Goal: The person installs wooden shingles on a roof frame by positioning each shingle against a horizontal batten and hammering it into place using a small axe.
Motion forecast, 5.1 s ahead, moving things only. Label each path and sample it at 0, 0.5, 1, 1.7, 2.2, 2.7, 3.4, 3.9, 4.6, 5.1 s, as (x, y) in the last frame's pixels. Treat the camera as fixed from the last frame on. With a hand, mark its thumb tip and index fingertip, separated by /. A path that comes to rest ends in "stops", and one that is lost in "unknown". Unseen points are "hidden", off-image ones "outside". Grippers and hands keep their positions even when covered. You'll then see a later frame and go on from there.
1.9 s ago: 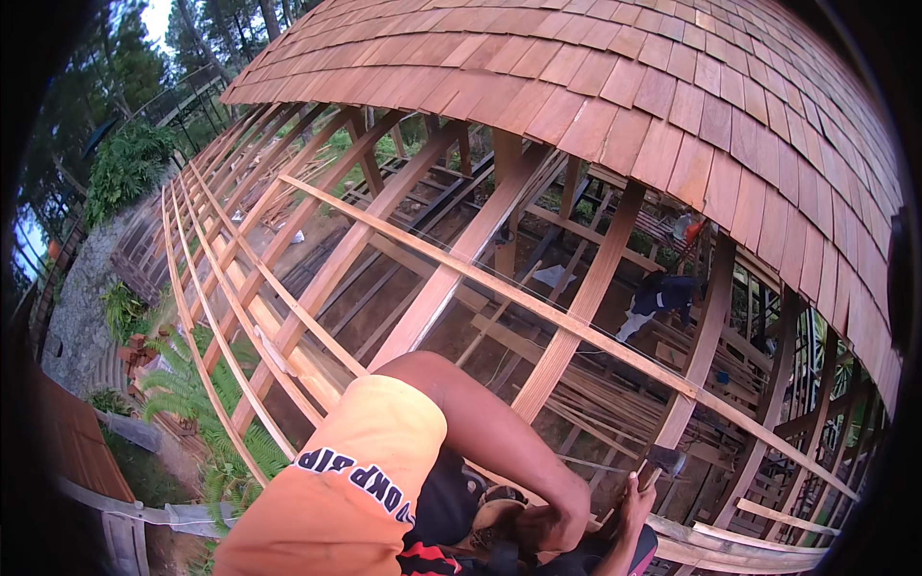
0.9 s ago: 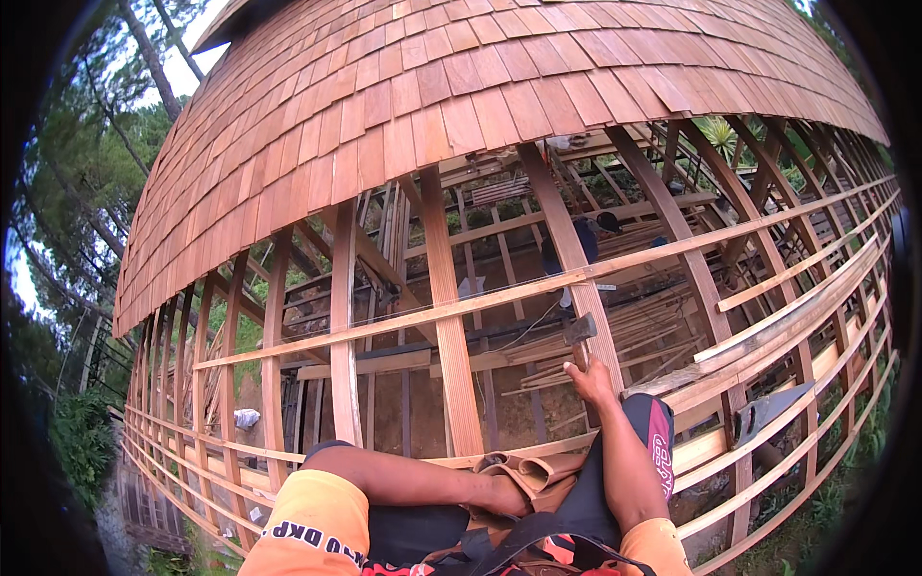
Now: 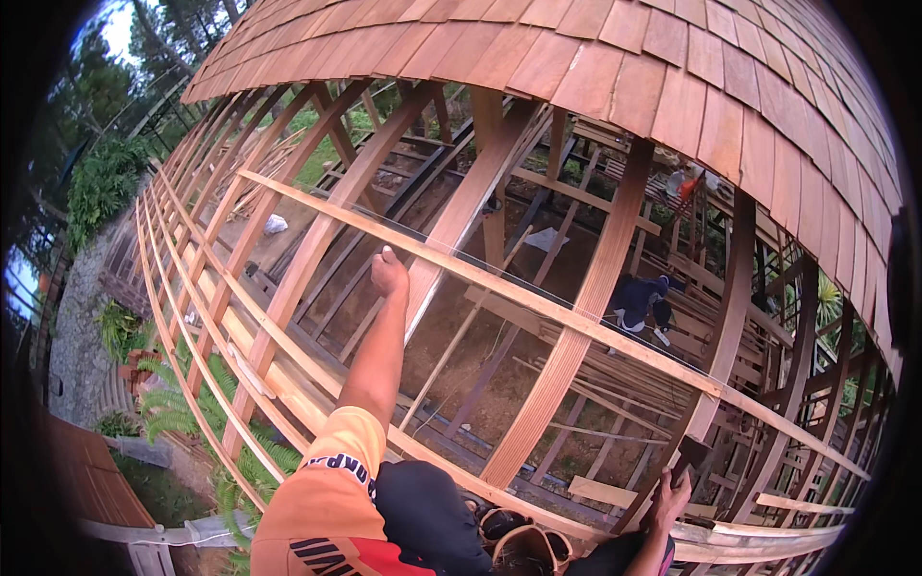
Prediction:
long wooden batten: (468, 271) (463, 278) (492, 302) (508, 310) (512, 317) (490, 299) (464, 277) (461, 283) (454, 294) (455, 290)
left hand: (389, 248)/(390, 261) (402, 246)/(402, 260) (391, 246)/(392, 253) (399, 242)/(398, 253) (391, 242)/(396, 248) (400, 246)/(400, 259) (409, 249)/(406, 258) (404, 249)/(402, 258) stops

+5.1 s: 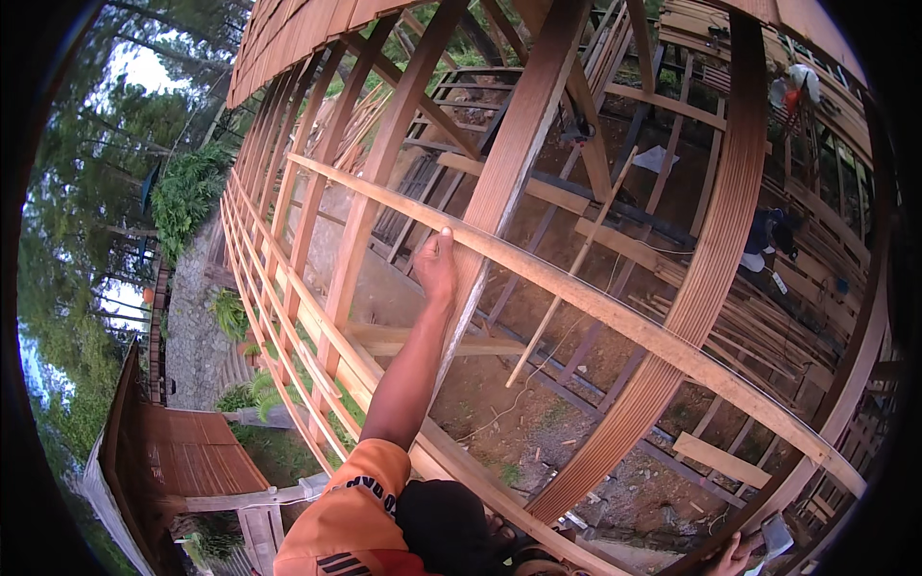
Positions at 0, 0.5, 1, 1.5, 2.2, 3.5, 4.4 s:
small axe with wooden handle: (759, 541) (766, 524) (770, 509) (761, 509) outside hidden (772, 548)
long wooden batten: (526, 265) (548, 222) (460, 234) stops
left hand: (445, 231)/(452, 237) (472, 221)/(469, 227) (493, 387)/(509, 392) (545, 378)/(555, 378) (296, 526)/(298, 526) (207, 548)/(210, 549) outside
right hand: (738, 532)/(742, 528) (750, 514)/(745, 521) (750, 504)/(748, 511) (742, 505)/(737, 513) outside unknown

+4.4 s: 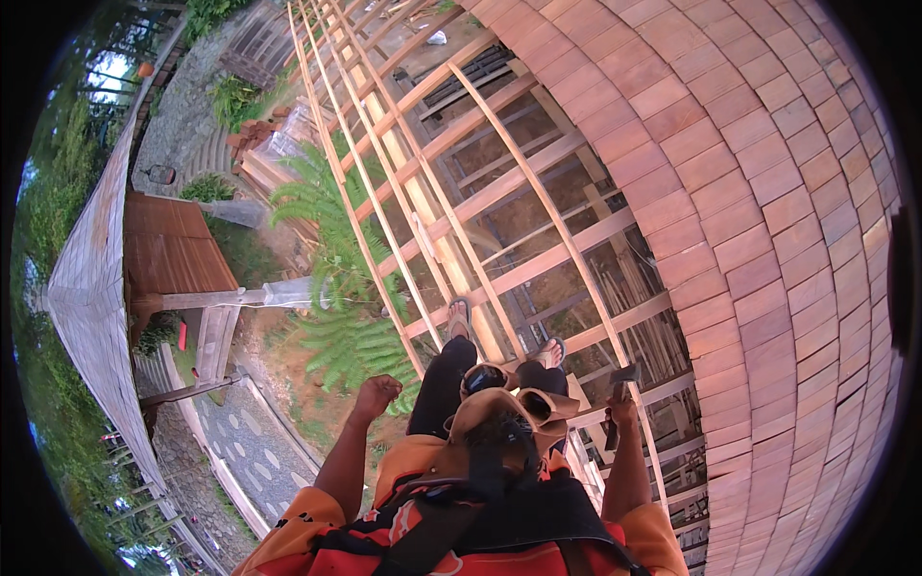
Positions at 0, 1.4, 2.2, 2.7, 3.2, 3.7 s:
small axe with wooden handle: (619, 389) (542, 255) (532, 149) (505, 108) (474, 82) (415, 148)
left hand: (400, 388)/(401, 388) (300, 233)/(305, 234) (305, 164)/(304, 164) (309, 107)/(314, 109) (310, 109)/(311, 112) (338, 110)/(343, 114)
right hand: (605, 397)/(610, 401) (523, 262)/(533, 270) (509, 151)/(531, 157) (490, 106)/(501, 117) (460, 80)/(474, 86) (398, 147)/(410, 155)

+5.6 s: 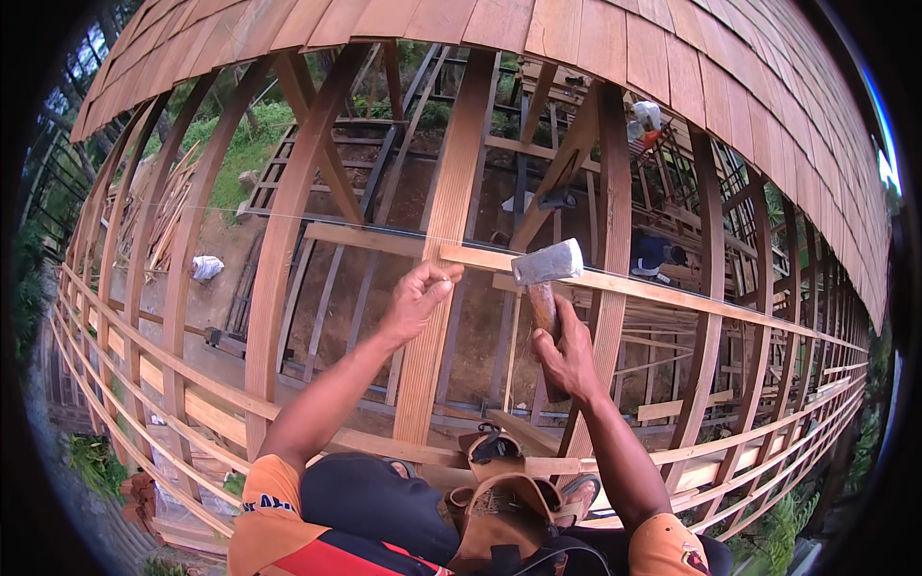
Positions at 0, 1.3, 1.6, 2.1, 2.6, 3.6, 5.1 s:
small axe with wooden handle: (543, 291) (491, 263) (474, 267) (603, 287) (682, 519) hidden (395, 351)
short wooden spacer stick: hidden hidden hidden hidden (653, 517) hidden (397, 419)
long wooden batten: (619, 285) (591, 280) (590, 279) (627, 277) (592, 276) stops
left hand: (456, 289)/(458, 288) (462, 256)/(461, 251) (452, 259)/(452, 252) (429, 252)/(427, 236) (333, 290)/(329, 271) (423, 379)/(422, 332) (359, 454)/(358, 441)
right hand: (541, 332)/(550, 297) (495, 301)/(499, 260) (486, 307)/(491, 266) (623, 332)/(631, 321) (669, 506)/(669, 519) (671, 487)/(682, 490) (415, 372)/(418, 348)

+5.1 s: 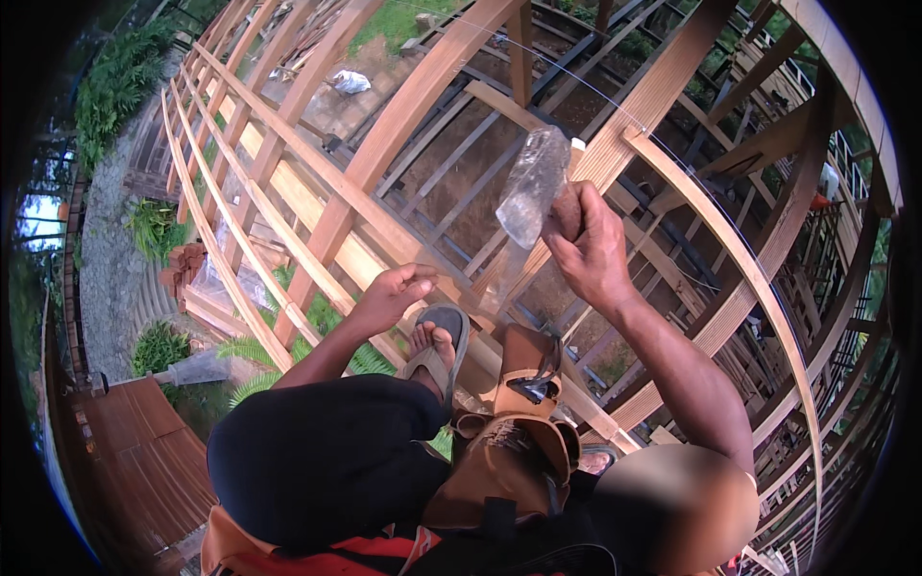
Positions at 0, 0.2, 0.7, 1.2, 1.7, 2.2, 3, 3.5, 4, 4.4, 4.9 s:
small axe with wooden handle: (545, 196) (497, 202) (547, 255) (544, 271) (470, 312) (611, 216) (631, 224) (638, 231) (632, 226) (654, 210) (684, 148)
short wooden spacer stick: (507, 266) (474, 254) (487, 277) (482, 303) (465, 327) (504, 324) stops
left hand: (429, 290)/(435, 279) (401, 286)/(407, 274) (450, 312)/(449, 289) (430, 307)/(437, 294) (409, 308)/(418, 326) (476, 180)/(479, 172) (620, 153)/(613, 137) (619, 150)/(604, 123) (622, 150)/(605, 123) (625, 150)/(604, 123) (630, 148)/(611, 123)
right hand: (552, 230)/(571, 206) (493, 230)/(516, 213) (504, 271)/(517, 261) (533, 297)/(552, 289) (488, 337)/(505, 308) (598, 245)/(602, 244) (617, 239)/(620, 243) (619, 250)/(628, 247) (613, 249)/(626, 241) (634, 240)/(650, 214) (672, 186)/(689, 156)

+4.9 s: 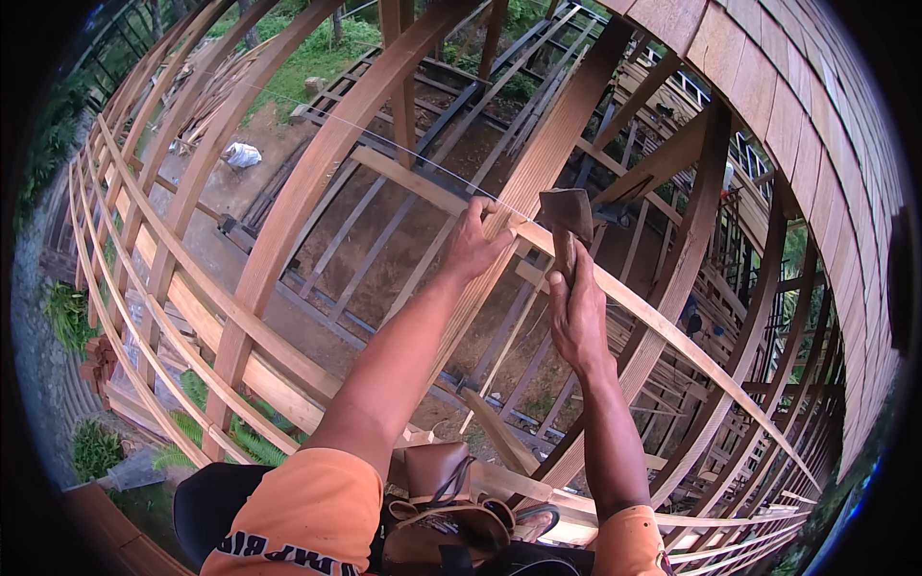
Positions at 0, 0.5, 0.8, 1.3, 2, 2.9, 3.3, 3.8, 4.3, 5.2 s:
small axe with wooden handle: (566, 233) (547, 235) (606, 250) (558, 228) (560, 267) (594, 272) (572, 269) (582, 263) (561, 257) (547, 241)
long wooden batten: (655, 321) (656, 322) (655, 321) (655, 315) (673, 334) (652, 320) (659, 324) (657, 324) (652, 319) (658, 324)
left hand: (512, 231)/(491, 206) (513, 233)/(493, 208) (509, 234)/(489, 210) (499, 229)/(485, 204) (489, 227)/(484, 201) (572, 261)/(578, 265) (570, 265)/(567, 274) (578, 273)/(574, 282) (578, 260)/(576, 272) (569, 258)/(574, 270)
right hand: (557, 276)/(573, 239) (550, 277)/(563, 245) (565, 281)/(583, 245) (549, 277)/(568, 251) (537, 308)/(558, 286) (576, 316)/(601, 281) (556, 318)/(578, 278) (566, 311)/(580, 283) (558, 309)/(577, 272) (552, 292)/(570, 263)

